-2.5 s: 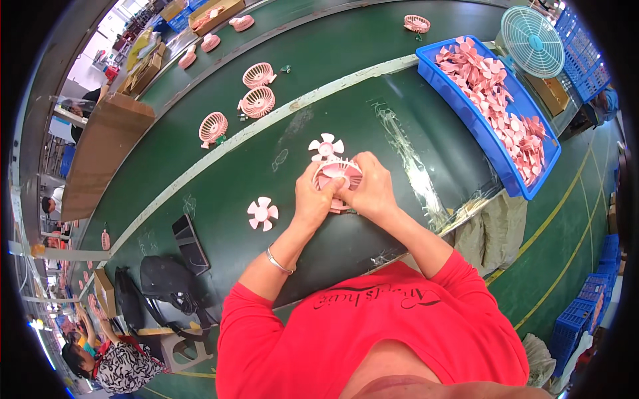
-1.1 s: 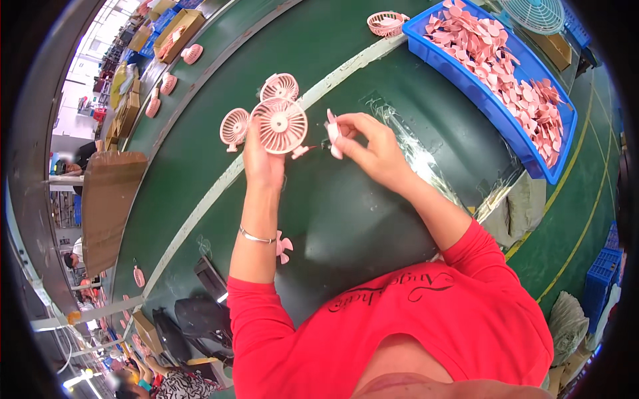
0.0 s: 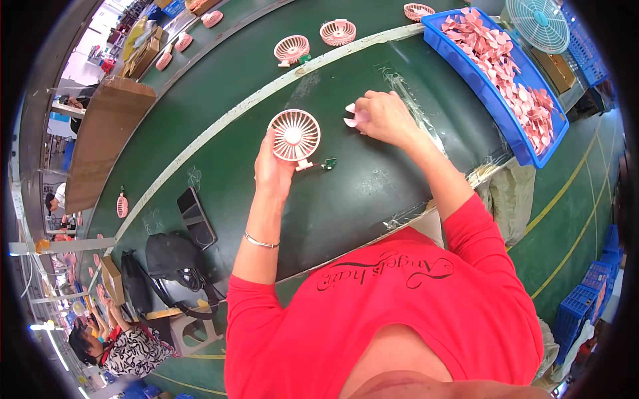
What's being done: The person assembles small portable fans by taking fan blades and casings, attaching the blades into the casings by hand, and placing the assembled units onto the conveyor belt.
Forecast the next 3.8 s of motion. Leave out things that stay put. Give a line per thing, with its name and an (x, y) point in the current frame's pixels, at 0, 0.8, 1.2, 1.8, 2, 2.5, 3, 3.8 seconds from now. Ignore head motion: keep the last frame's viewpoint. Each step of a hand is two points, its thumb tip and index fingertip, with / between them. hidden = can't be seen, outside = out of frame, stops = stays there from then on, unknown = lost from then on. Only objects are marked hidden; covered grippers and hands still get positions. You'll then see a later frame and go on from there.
pink fan casing: (295, 135) (308, 131) (319, 114) outside stops
pink fan casing: (337, 32) (337, 32) (337, 32) (337, 32) outside (377, 73) (352, 132) (352, 132)
pink fan casing: (292, 48) (292, 48) (292, 48) (292, 48) outside (275, 51) (236, 89) (240, 125)
pink fan blade: (356, 116) (313, 142) (310, 153) (233, 64) (233, 64) (233, 64) (233, 64) hidden
left hand: (268, 130)/(285, 122) (315, 142)/(307, 129) (317, 148)/(309, 137) (302, 43)/(297, 21) (355, 36)/(350, 26) (268, 82)/(267, 76) (230, 108)/(226, 111) (490, 136)/(490, 110)
right hand: (359, 123)/(359, 112) (325, 145)/(320, 112) (314, 154)/(322, 133) (392, 36)/(393, 23) (390, 30)/(395, 29) (379, 113)/(383, 105) (453, 123)/(458, 109) (534, 88)/(542, 97)

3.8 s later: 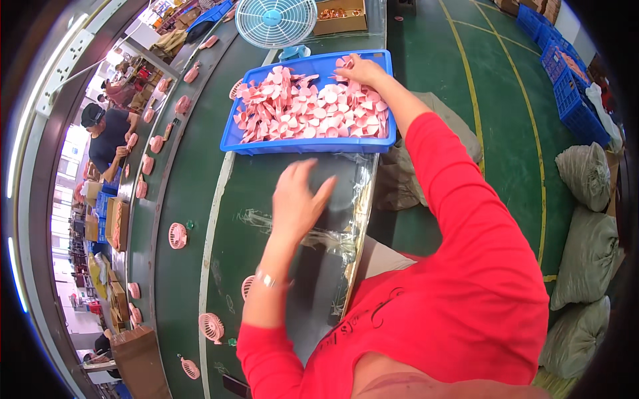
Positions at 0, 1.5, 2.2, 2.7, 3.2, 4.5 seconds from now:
bunch of pink fan blades: hidden (299, 104) (299, 102) (300, 102) (297, 95) (268, 248)
left hand: (324, 185)/(305, 168) (267, 92)/(259, 95) (274, 81)/(268, 87) (300, 125)/(274, 96) (302, 113)/(278, 91) (282, 274)/(241, 261)
right hand: (334, 70)/(351, 59) (325, 111)/(327, 79) (318, 116)/(308, 79) (319, 121)/(301, 81) (310, 110)/(297, 76) (285, 255)/(250, 234)

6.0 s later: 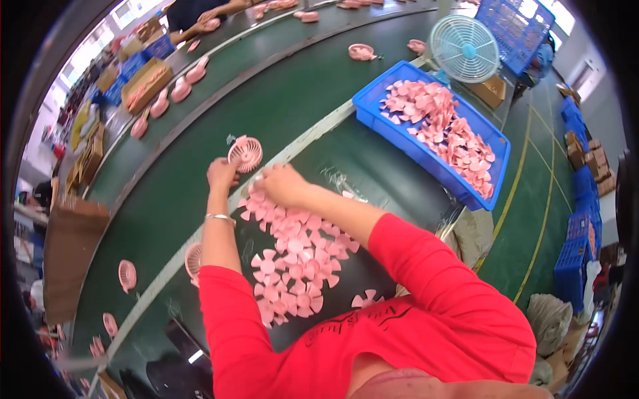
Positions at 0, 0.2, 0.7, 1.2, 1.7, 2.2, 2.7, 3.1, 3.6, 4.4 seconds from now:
pink fan casing: (195, 260) (195, 260) (195, 260) (195, 260) (195, 260) (202, 254) (156, 266) (204, 296) (224, 310) (266, 305)
pink fan casing: (245, 154) (240, 149) (243, 194) (270, 272) (262, 256) (228, 128) stops
pink fan blade: (260, 187) (269, 184) (245, 196) (274, 244) (267, 233) hidden hidden hidden hidden hidden
pink fan blade: hidden hidden hidden hidden (250, 216) (250, 205) (274, 169) (306, 163) (252, 235) (274, 292)
left hand: (235, 158)/(231, 164) (232, 161)/(232, 157) (223, 186)/(240, 172) (276, 250)/(263, 239) (266, 239)/(254, 228) (198, 240)/(192, 239) (143, 262)/(146, 257) (191, 295)/(196, 277) (208, 296)/(217, 274) (278, 288)/(264, 279)
right hand: (269, 189)/(262, 185) (274, 189)/(269, 183) (255, 195)/(247, 184) (283, 257)/(269, 221) (271, 241)/(275, 214) (264, 206)/(257, 199) (283, 170)/(284, 172) (315, 160)/(305, 147) (264, 236)/(251, 220) (281, 290)/(276, 268)

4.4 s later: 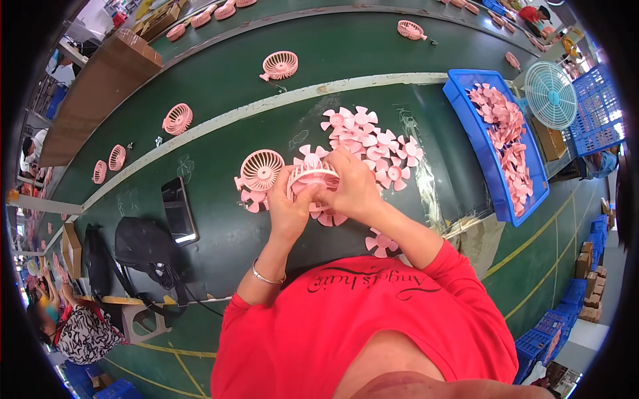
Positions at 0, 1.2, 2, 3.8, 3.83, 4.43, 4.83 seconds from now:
pink fan casing: (313, 183) (482, 64) (482, 64) (482, 64) (482, 64) (482, 64) hidden
pink fan casing: (280, 65) (296, 58) (333, 138) (385, 41) stops
pink fan casing: (178, 119) (178, 119) (178, 119) (293, 75) (289, 73) (238, 162) (226, 196)
pink fan blade: (313, 186) (426, 55) hidden hidden hidden hidden hidden
pink fan blade: (361, 119) (385, 104) (334, 131) (383, 41) (383, 41) (383, 41) hidden
pink fan blade: hidden (336, 120) hidden (337, 120) (337, 121) (375, 113) (377, 107)
left hand: (317, 185)/(307, 171) (287, 57)/(291, 58) (331, 136)/(325, 123) (273, 76)/(266, 79) (272, 73)/(266, 76) (218, 156)/(230, 140) (217, 172)/(230, 153)
right hand: (318, 189)/(327, 164) (388, 112)/(387, 100) (334, 144)/(347, 107) (338, 125)/(338, 124) (340, 125)/(340, 124) (400, 111)/(399, 107) (373, 111)/(376, 99)

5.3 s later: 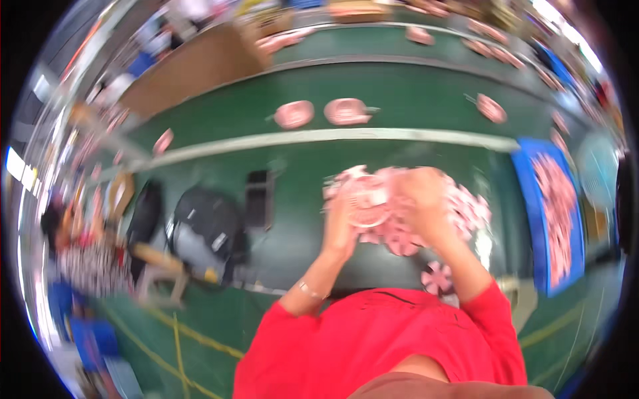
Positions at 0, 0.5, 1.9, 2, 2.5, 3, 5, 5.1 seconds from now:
pink fan casing: (366, 201) (393, 206) (466, 140) (542, 126) stops
pink fan casing: (345, 111) (345, 111) (345, 111) (345, 111) (345, 111) (405, 114) (393, 243) (392, 242)
pink fan blade: (391, 190) hidden (490, 151) (516, 107) (516, 107) (516, 107) hidden hidden
pink fan blade: hidden hidden hidden hidden hidden (471, 193) (357, 233) (356, 233)
left hand: (346, 191)/(355, 179) (375, 192)/(367, 171) (374, 194)/(375, 184) (376, 182)/(378, 170) (414, 110)/(409, 104) (380, 107)/(377, 109) (389, 237)/(380, 217) (386, 238)/(377, 218)
right hand: (397, 203)/(397, 189) (388, 202)/(400, 187) (480, 156)/(479, 151) (475, 160)/(483, 154) (437, 197)/(440, 194) (496, 188)/(506, 181) (392, 244)/(402, 219) (391, 245)/(401, 222)

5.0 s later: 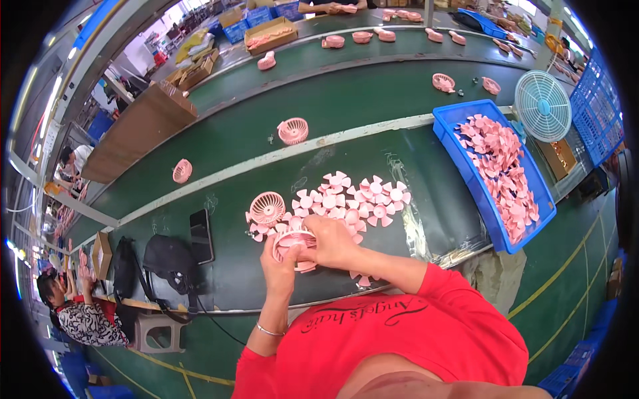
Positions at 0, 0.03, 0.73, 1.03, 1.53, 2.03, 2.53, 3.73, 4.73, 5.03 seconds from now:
pink fan casing: (295, 247) (294, 247) (423, 99) stops
pink fan casing: (293, 130) (293, 130) (293, 130) (293, 130) (326, 118) (277, 159) (234, 233) (269, 235) (378, 96) (378, 96)
pink fan casing: (182, 171) (182, 171) (182, 171) (182, 171) (182, 171) (182, 171) (182, 171) (182, 171) (287, 124) (295, 128)
pink fan blade: (295, 245) (294, 246) (414, 100) (414, 100) (414, 100) hidden hidden hidden hidden hidden
pink fan blade: hidden hidden hidden hidden hidden (353, 240) (281, 233) (274, 237) (378, 96) (378, 96)
left hand: (298, 243)/(288, 228) (296, 244)/(285, 229) (262, 215)/(263, 204) (302, 147)/(302, 151) (307, 123)/(309, 130) (255, 154)/(262, 154) (246, 230)/(257, 217) (285, 245)/(275, 229) (277, 133)/(275, 142) (291, 133)/(291, 139)
right hand: (301, 249)/(305, 224) (300, 250)/(305, 227) (383, 156)/(391, 146) (348, 185)/(341, 172) (334, 188)/(337, 179) (330, 261)/(327, 250) (294, 239)/(282, 221) (283, 251)/(287, 226) (390, 195)/(388, 183) (375, 205)/(370, 188)

